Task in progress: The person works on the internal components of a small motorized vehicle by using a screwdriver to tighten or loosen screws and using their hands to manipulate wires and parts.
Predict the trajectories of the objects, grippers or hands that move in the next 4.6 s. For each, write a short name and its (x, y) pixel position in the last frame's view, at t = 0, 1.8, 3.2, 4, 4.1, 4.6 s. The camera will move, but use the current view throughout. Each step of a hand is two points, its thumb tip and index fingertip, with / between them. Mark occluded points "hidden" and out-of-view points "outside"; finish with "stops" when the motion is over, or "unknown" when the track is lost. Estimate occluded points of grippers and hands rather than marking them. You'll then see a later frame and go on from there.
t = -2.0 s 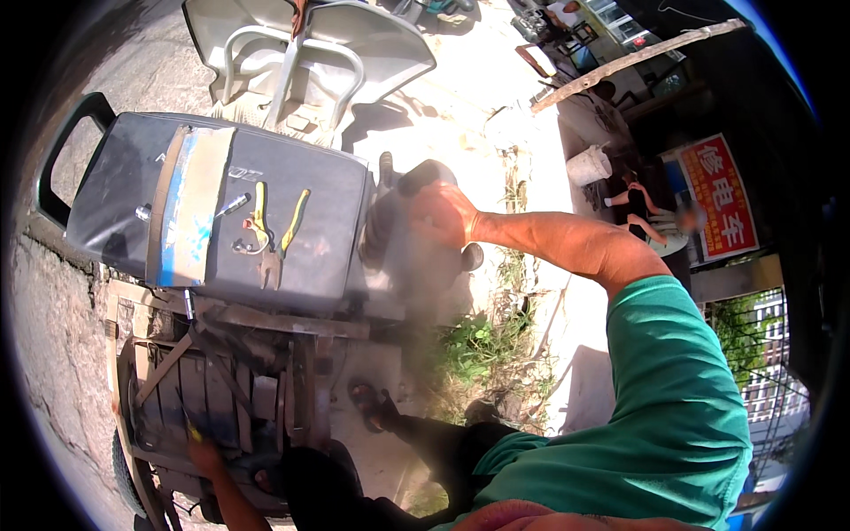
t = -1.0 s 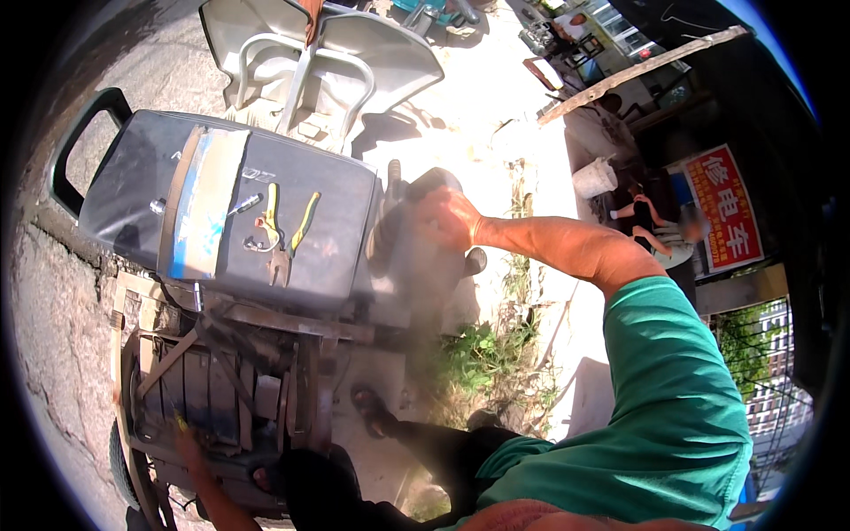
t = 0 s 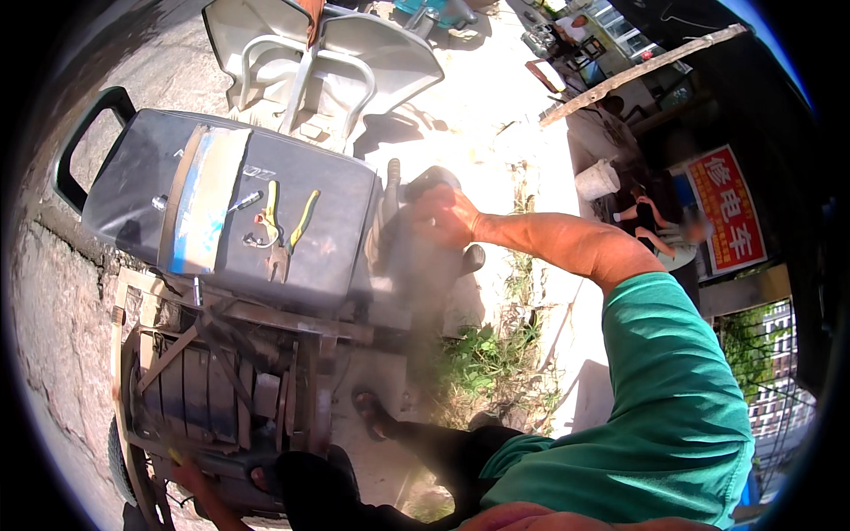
yellow-handled screwdriver: (171, 451) (189, 455) (168, 426) (155, 424) (147, 404) (220, 220)
left hand: (185, 453)/(174, 451) (199, 452)/(204, 458) (182, 443)/(168, 439) (167, 429)/(163, 434) (166, 410)/(164, 413) (240, 249)/(234, 252)

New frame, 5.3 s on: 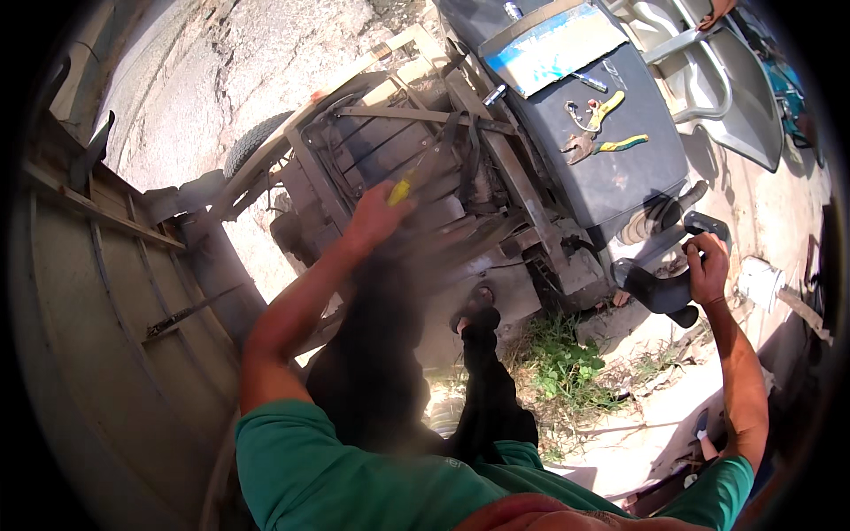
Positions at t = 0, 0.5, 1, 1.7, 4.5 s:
yellow-handled screwdriver: (404, 186) (385, 242) (367, 154) (399, 105) (339, 68)
left hand: (414, 203)/(403, 193) (384, 265)/(374, 253) (368, 174)/(362, 168) (391, 111)/(394, 98) (331, 80)/(327, 76)
right hand: (692, 246)/(690, 249) (688, 239)/(689, 238) (700, 249)/(700, 238) (704, 286)/(730, 282) unknown

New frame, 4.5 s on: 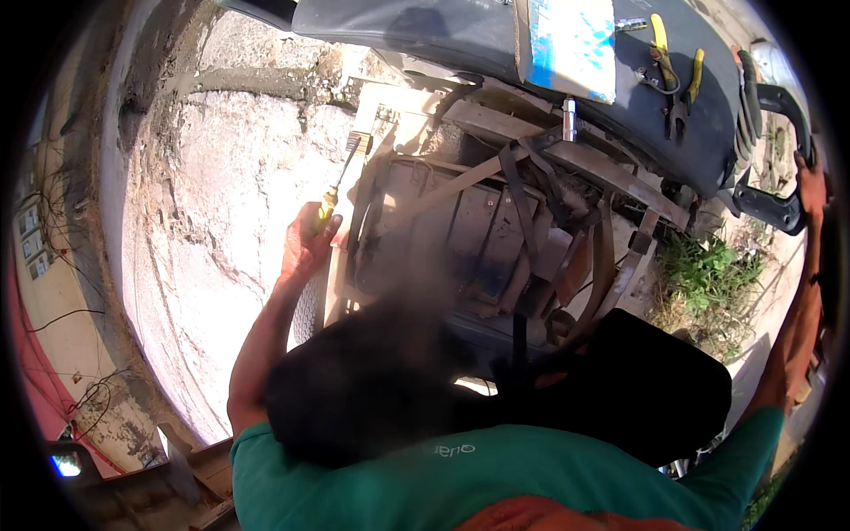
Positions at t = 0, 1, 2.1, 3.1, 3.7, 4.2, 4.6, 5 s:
yellow-handled screwdriver: (332, 195) outside hidden hidden outside stops
left hand: (337, 216)/(328, 213) (375, 21)/(361, 2) (464, 161)/(473, 145) (470, 205)/(474, 190) (481, 213)/(485, 198) (497, 219)/(491, 195) (506, 208)/(495, 179) (523, 211)/(497, 188)

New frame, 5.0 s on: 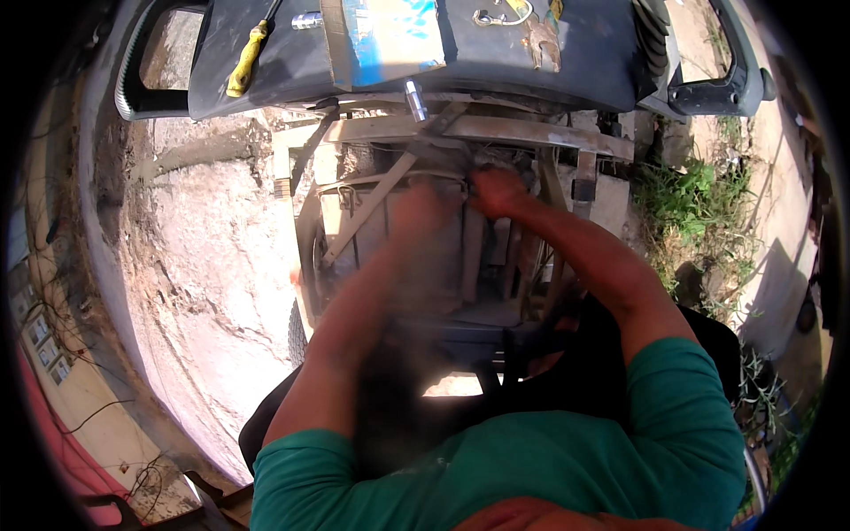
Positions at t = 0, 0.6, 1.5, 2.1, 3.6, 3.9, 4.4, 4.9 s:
left hand: (455, 199)/(426, 185) (461, 205)/(432, 172) (468, 205)/(445, 172) (459, 217)/(447, 192) (470, 222)/(451, 196) (454, 215)/(435, 187) (454, 210)/(432, 194) (457, 210)/(436, 187)
right hand: (471, 203)/(479, 186) (465, 196)/(479, 184) (468, 188)/(484, 187) (467, 195)/(483, 190) (432, 193)/(443, 185) (416, 186)/(431, 184) (445, 186)/(453, 190) (450, 198)/(443, 209)

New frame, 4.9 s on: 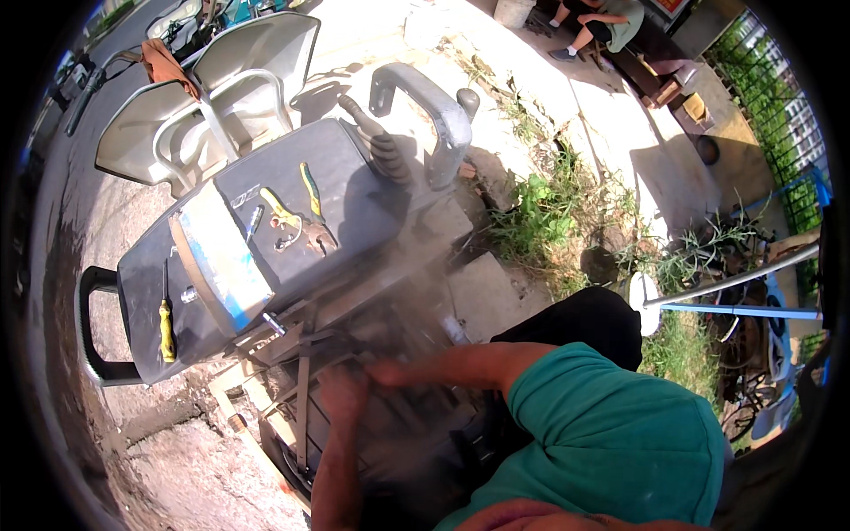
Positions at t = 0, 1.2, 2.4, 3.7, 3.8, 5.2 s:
right hand: (366, 369)/(367, 380) (431, 13)/outside (295, 73)/outside (287, 355)/(280, 346) (289, 355)/(283, 347) (370, 422)/(394, 411)

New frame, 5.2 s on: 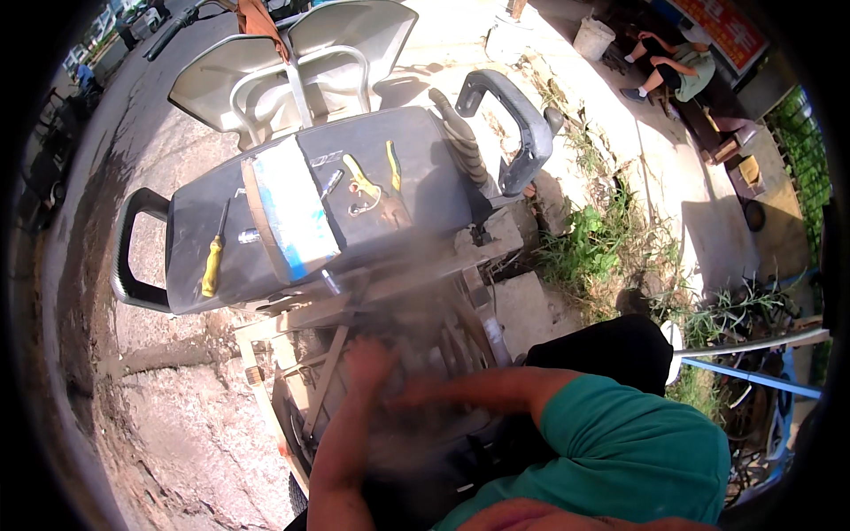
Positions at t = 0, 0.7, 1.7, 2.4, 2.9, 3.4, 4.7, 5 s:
left hand: (401, 350)/(373, 344) (398, 353)/(370, 340) (404, 353)/(373, 339) (398, 350)/(369, 346) (398, 344)/(379, 347) (404, 345)/(384, 350) (404, 352)/(382, 359) (404, 361)/(386, 348)
right hand: (385, 406)/(409, 402) (386, 409)/(405, 401) (411, 385)/(408, 377) (415, 423)/(433, 432) (426, 436)/(442, 432) (409, 429)/(403, 439) (426, 416)/(405, 429) (421, 413)/(402, 421)

